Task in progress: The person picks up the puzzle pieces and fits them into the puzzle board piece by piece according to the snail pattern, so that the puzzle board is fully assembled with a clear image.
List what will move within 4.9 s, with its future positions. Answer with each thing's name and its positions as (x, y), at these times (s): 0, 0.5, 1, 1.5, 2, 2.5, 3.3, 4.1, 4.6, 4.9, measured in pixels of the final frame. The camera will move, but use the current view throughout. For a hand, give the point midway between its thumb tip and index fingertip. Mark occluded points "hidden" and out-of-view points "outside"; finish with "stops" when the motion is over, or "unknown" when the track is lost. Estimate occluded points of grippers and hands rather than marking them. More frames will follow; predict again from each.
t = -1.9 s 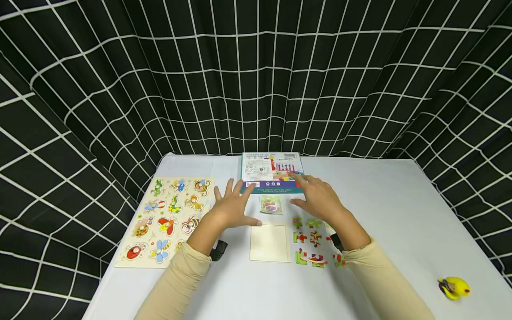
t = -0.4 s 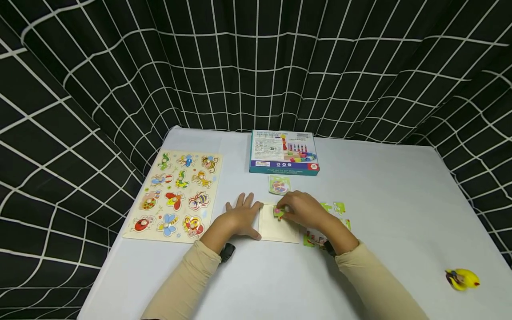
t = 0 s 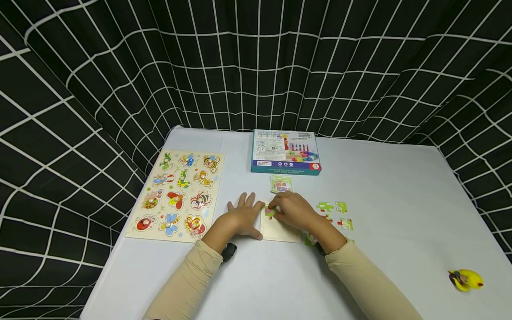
green puzzle edge piece: (325, 206) (325, 206) (325, 207) (325, 208) (325, 208) (309, 207) (283, 210) stops
right hand: (276, 213) (276, 212) (308, 205) (330, 210) (331, 209) (316, 208) (285, 212) (286, 213) (294, 218) (325, 209)

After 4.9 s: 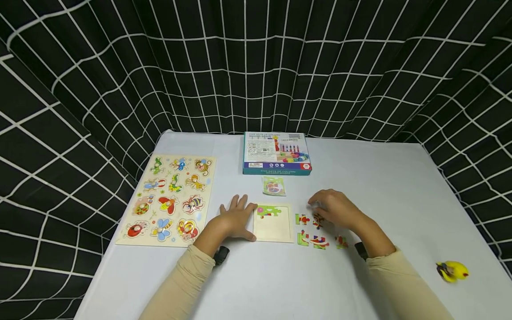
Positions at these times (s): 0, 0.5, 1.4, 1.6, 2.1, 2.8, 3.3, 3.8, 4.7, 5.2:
light green puzzle corner piece: (333, 206) (334, 207) (334, 205) (335, 205) (305, 207) (285, 211) stops
right hand: (316, 208) (337, 210) (339, 208) (338, 208) (311, 208) (289, 215) (290, 215) (289, 214) (289, 213) (306, 219)

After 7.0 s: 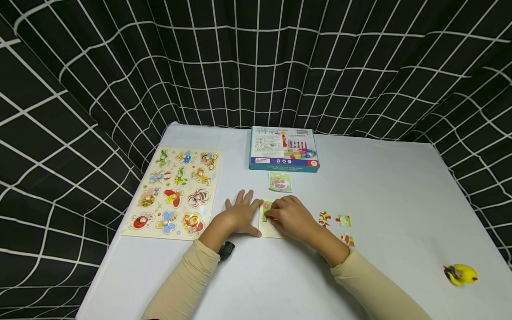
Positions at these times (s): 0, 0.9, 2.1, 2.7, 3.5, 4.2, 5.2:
red patterned puzzle center piece: (325, 218) (325, 218) (325, 219) (292, 218) (279, 217) stops
right hand: (273, 219) (276, 221) (330, 221) (298, 219) (284, 218) (293, 219) (350, 222)

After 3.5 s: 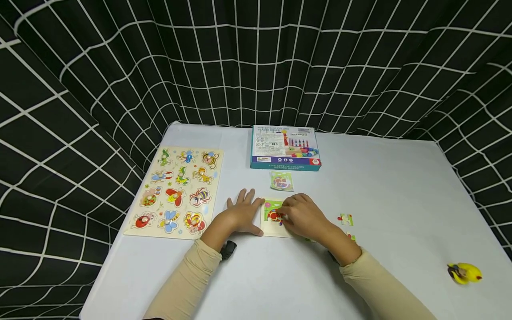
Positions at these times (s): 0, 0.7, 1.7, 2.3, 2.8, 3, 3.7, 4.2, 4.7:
green puzzle edge piece with red tab: (346, 220) (346, 220) (345, 218) (303, 217) (292, 218) stops
green puzzle corner with purple and red marks: (311, 236) (311, 236) (311, 236) (311, 236) (310, 236) (310, 236) (310, 236) (311, 233) (273, 226)
right hand: (285, 217) (295, 218) (352, 221) (310, 219) (297, 221) (296, 221) (316, 240) (318, 235) (281, 228)

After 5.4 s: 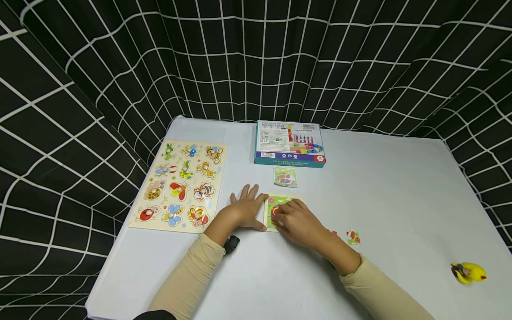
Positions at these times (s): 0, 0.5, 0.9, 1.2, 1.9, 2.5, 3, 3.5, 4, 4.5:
red and purple striped puzzle piece: hidden hidden (330, 235) (330, 235) (302, 225) (283, 223) stops
right hand: (280, 226) (314, 230) (339, 237) (338, 238) (311, 227) (290, 227) (290, 227) (310, 232) (356, 241) (351, 238)

